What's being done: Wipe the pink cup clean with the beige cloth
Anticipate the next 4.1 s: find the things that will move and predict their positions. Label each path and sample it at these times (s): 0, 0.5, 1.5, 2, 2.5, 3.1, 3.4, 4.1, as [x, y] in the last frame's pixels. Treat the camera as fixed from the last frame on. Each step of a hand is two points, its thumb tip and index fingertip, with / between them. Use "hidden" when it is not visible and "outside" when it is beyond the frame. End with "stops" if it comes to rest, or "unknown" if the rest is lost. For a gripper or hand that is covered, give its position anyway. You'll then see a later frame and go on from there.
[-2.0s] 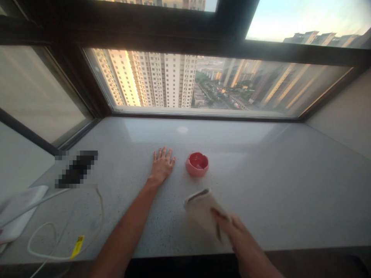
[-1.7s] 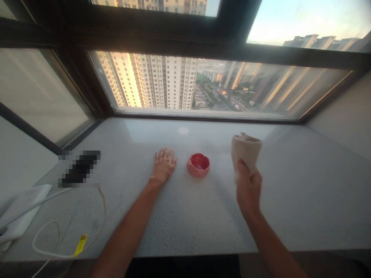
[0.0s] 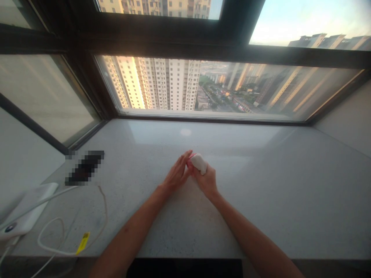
pink cup: [193, 166] [196, 170] [197, 174] [197, 176] [197, 176] [199, 177] [198, 179] [195, 177]
beige cloth: [199, 163] [207, 166] [204, 182] [210, 173] hidden hidden hidden hidden
left hand: [192, 169]/[190, 151] [197, 172]/[195, 156] [198, 175]/[199, 160] [194, 168]/[199, 160] [195, 166]/[201, 159] [201, 187]/[203, 167] [198, 185]/[200, 168] [192, 168]/[199, 161]
right hand: [192, 165]/[194, 166] [207, 161]/[202, 169] [210, 163]/[200, 172] [208, 165]/[201, 176] unknown

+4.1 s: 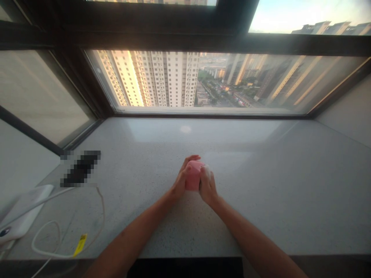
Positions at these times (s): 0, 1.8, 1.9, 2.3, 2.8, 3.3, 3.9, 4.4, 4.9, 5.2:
pink cup: [193, 175] [196, 175] [199, 176] [197, 175] [199, 175] [193, 175] [195, 176] [195, 175] [195, 175] [201, 175]
beige cloth: hidden hidden [210, 174] [206, 177] [208, 176] [203, 178] [207, 175] [205, 174] [205, 174] [211, 177]
left hand: [190, 167]/[197, 159] [193, 180]/[194, 154] [204, 194]/[201, 161] [196, 176]/[198, 160] [202, 189]/[199, 158] [189, 168]/[199, 160] [188, 174]/[196, 160] [188, 173]/[196, 160] [188, 171]/[196, 160] [205, 189]/[203, 162]

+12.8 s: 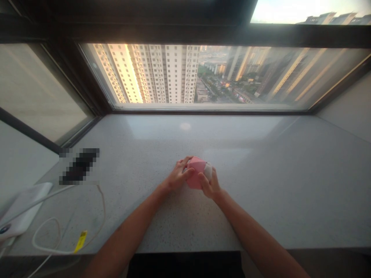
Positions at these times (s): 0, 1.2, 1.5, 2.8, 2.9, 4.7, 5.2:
pink cup: [196, 172] [203, 173] [201, 172] [203, 167] [205, 167] [206, 167] [204, 171]
beige cloth: [208, 171] [215, 176] [212, 175] [212, 176] hidden hidden [216, 173]
right hand: [195, 174]/[199, 173] [209, 148]/[199, 163] [211, 152]/[199, 166] [211, 153]/[204, 163] [213, 151]/[206, 160] unknown

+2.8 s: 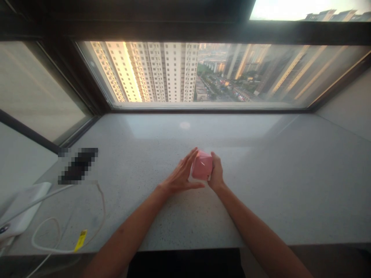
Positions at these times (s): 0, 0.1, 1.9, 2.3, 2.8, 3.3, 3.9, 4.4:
pink cup: [202, 165] [204, 165] [205, 166] [203, 169] [194, 171] [202, 167] [203, 172] [195, 171]
beige cloth: [211, 175] hidden hidden [215, 171] [206, 168] [212, 173] [216, 173] [206, 167]
left hand: [203, 189]/[197, 151] [204, 190]/[199, 153] [203, 190]/[200, 154] [199, 182]/[205, 160] [196, 169]/[199, 163] [203, 192]/[196, 151] [203, 188]/[209, 167] [198, 167]/[199, 161]

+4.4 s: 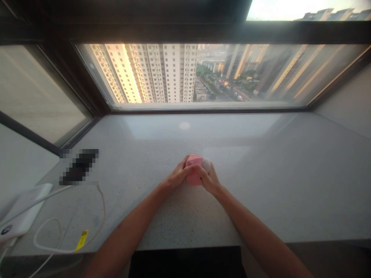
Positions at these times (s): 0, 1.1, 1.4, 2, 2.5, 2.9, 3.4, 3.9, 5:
pink cup: [195, 170] [196, 169] [196, 169] [205, 172] [206, 173] [205, 173] [201, 175] [197, 169] [192, 171]
beige cloth: [206, 166] [207, 164] [207, 164] [218, 176] hidden hidden hidden [207, 167] [201, 171]
left hand: [198, 166]/[198, 161] [195, 163]/[198, 162] [195, 165]/[197, 157] [205, 185]/[201, 159] [207, 185]/[222, 187] [203, 186]/[211, 184] [204, 188]/[207, 179] [205, 182]/[198, 161] [195, 167]/[198, 159]
right hand: [195, 163]/[196, 170] [197, 161]/[195, 170] [196, 161]/[196, 170] [202, 155]/[199, 161] unknown

